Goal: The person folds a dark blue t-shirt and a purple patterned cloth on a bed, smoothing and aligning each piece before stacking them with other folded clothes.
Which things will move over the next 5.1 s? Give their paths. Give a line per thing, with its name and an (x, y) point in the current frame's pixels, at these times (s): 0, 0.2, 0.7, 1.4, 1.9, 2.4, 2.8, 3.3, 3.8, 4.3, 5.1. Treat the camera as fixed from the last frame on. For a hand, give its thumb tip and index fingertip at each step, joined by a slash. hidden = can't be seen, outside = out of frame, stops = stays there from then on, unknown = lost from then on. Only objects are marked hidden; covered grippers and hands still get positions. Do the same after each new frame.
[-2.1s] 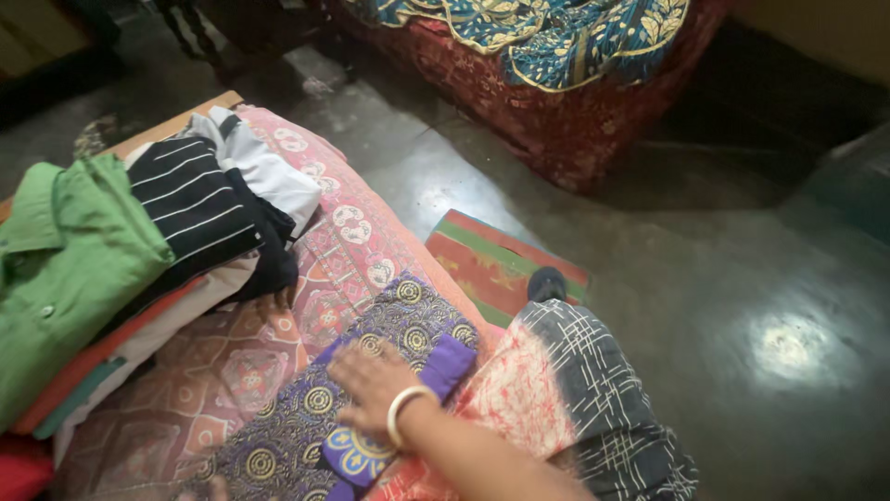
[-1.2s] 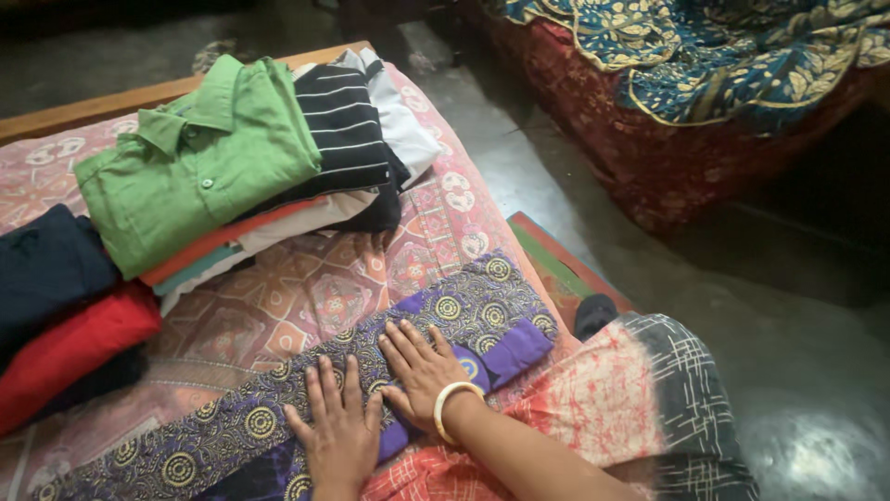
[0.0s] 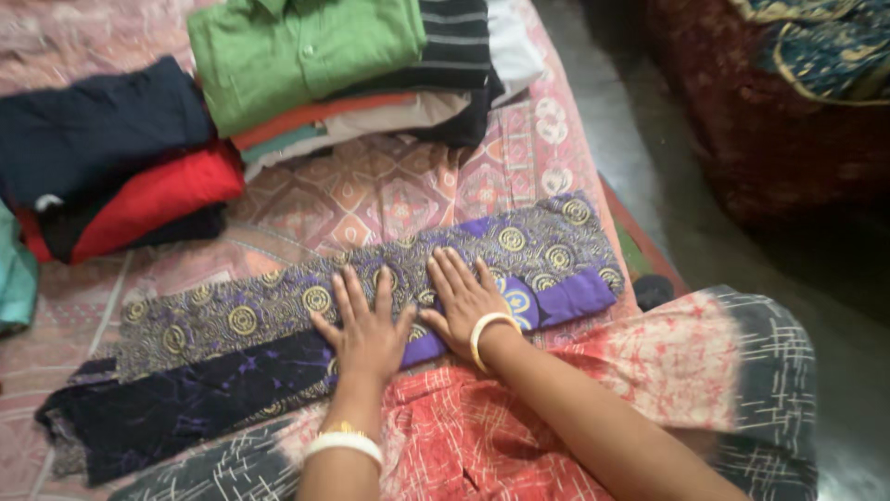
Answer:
left hand: (414, 309)/(383, 268) (414, 302)/(385, 260) (411, 323)/(380, 281) (408, 317)/(374, 276) (403, 321)/(370, 278) (399, 332)/(353, 282) (389, 308)/(342, 265) (350, 313)/(314, 274) (222, 306)/(175, 282) (323, 318)/(251, 304) (229, 326)/(160, 311)
right hand: (421, 310)/(432, 256) (417, 303)/(428, 251) (423, 307)/(426, 254) (449, 286)/(455, 241) (449, 281)/(458, 234) (465, 290)/(477, 242) (464, 287)/(475, 241) (470, 288)/(480, 240) (462, 289)/(471, 241) (462, 289)/(473, 241) (427, 323)/(447, 263)

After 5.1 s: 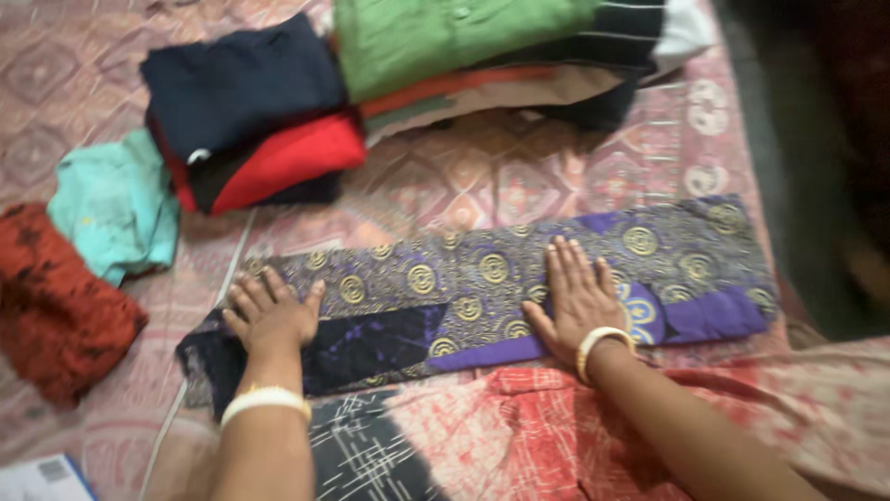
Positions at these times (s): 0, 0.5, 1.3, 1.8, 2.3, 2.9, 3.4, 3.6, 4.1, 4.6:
purple patterned cloth: (480, 299) (480, 299) (480, 299) (480, 299) (480, 299) (501, 287) (644, 244) (664, 264) (638, 253) (585, 257)
left hand: (328, 280)/(270, 256) (475, 309)/(426, 257) (469, 306)/(418, 254) (467, 306)/(416, 255) (459, 308)/(407, 259) (306, 310)/(291, 353) (577, 315)/(584, 236) (595, 332)/(612, 263) (507, 338)/(514, 274) (477, 317)/(499, 275)
right hand: (526, 303)/(555, 243) (605, 257)/(628, 206) (656, 235)/(684, 187) (613, 262)/(619, 214) (601, 288)/(612, 239) (629, 264)/(641, 232) (686, 205)/(634, 211) (713, 191)/(653, 194) (678, 233)/(690, 198) (688, 260)/(707, 242)

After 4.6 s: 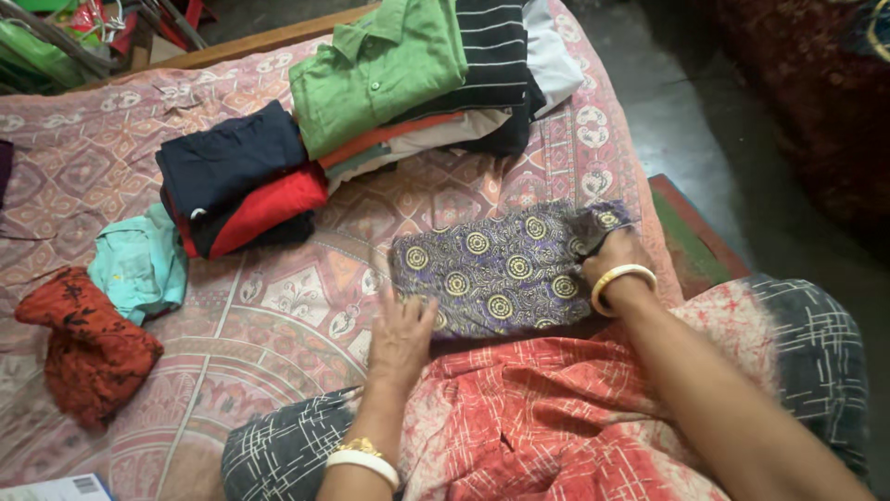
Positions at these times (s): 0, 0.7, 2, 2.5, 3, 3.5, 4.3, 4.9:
left hand: (416, 332)/(432, 294) (480, 283)/(441, 242) (467, 291)/(411, 256) (457, 284)/(401, 252) (470, 298)/(421, 262) (472, 292)/(421, 254) (494, 288)/(487, 253) (476, 282)/(456, 245)
right hand: (593, 263)/(612, 245) (502, 259)/(513, 220) (533, 243)/(555, 207) (533, 243)/(558, 205) (474, 294)/(484, 244) (473, 276)/(481, 232) (497, 286)/(495, 247) (513, 270)/(518, 231)

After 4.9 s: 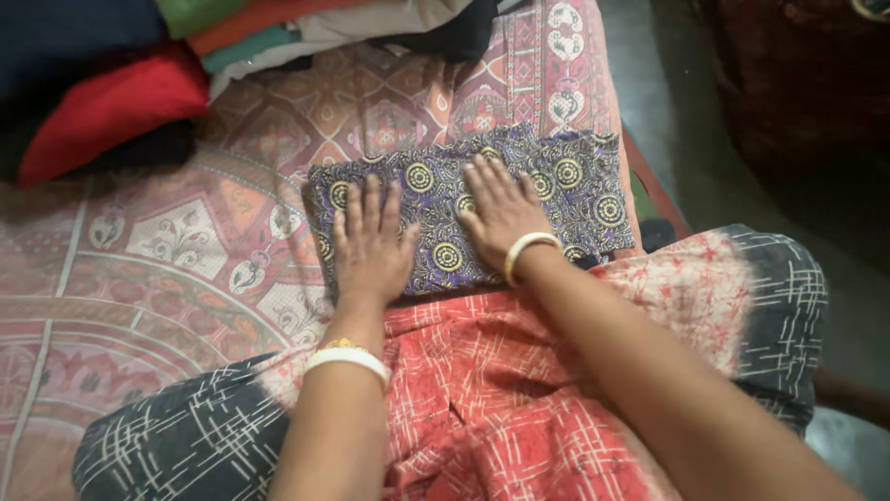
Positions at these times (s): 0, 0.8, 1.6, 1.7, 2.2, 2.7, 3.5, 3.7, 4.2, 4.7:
purple patterned cloth: (467, 216) (467, 216) (467, 216) (467, 216) (457, 225) (434, 196) (418, 203) stops
left hand: (417, 225)/(392, 180) (393, 229)/(343, 187) (377, 260)/(334, 218) (377, 247)/(331, 209) (373, 228)/(302, 179) (319, 184)/(307, 154) (358, 220)/(338, 176) (384, 229)/(359, 186) (352, 220)/(297, 183) (286, 245)/(254, 214)
right hand: (462, 213)/(468, 165) (449, 212)/(473, 161) (492, 199)/(528, 154) (481, 202)/(518, 156) (494, 193)/(532, 138) (525, 168)/(532, 157) (464, 197)/(472, 160) (443, 213)/(449, 161) (447, 199)/(464, 149) (449, 208)/(468, 157)

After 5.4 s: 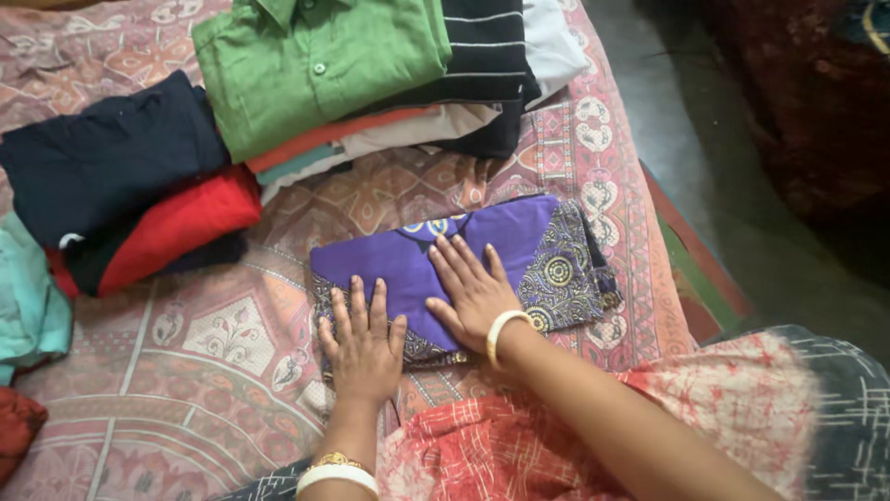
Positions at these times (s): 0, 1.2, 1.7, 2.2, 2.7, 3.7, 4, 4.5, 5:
left hand: (402, 322)/(377, 283) (521, 301)/(506, 252) (446, 275)/(417, 232) (372, 289)/(316, 265) (504, 294)/(480, 245) (461, 322)/(414, 277) (503, 303)/(476, 250) (397, 296)/(354, 257) (382, 307)/(350, 276)
right hand: (429, 302)/(435, 248) (515, 271)/(537, 218) (511, 271)/(535, 220) (511, 270)/(535, 219) (512, 271)/(536, 220) (510, 275)/(534, 223) (510, 274)/(535, 223) (506, 272)/(529, 220) (391, 323)/(391, 270)

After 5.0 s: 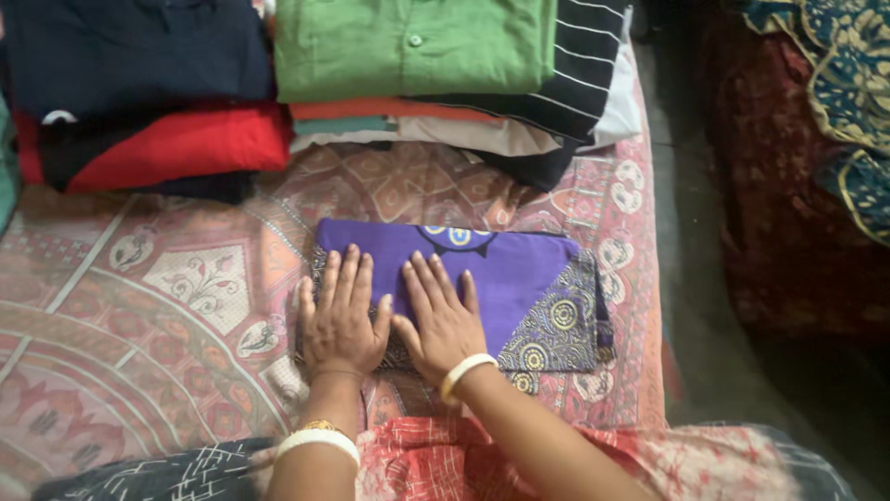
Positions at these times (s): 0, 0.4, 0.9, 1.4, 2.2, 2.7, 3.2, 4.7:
left hand: (386, 297)/(363, 253) (385, 297)/(366, 255) (389, 296)/(367, 252) (533, 318)/(516, 264) (393, 282)/(354, 231) (382, 282)/(342, 220) (504, 360)/(475, 279) (482, 297)/(458, 236)
right hand: (396, 316)/(411, 261) (481, 275)/(502, 231) (526, 295)/(560, 254) (524, 295)/(556, 254) (520, 297)/(556, 257) (523, 300)/(559, 258) (524, 302)/(560, 261) (528, 307)/(561, 264)

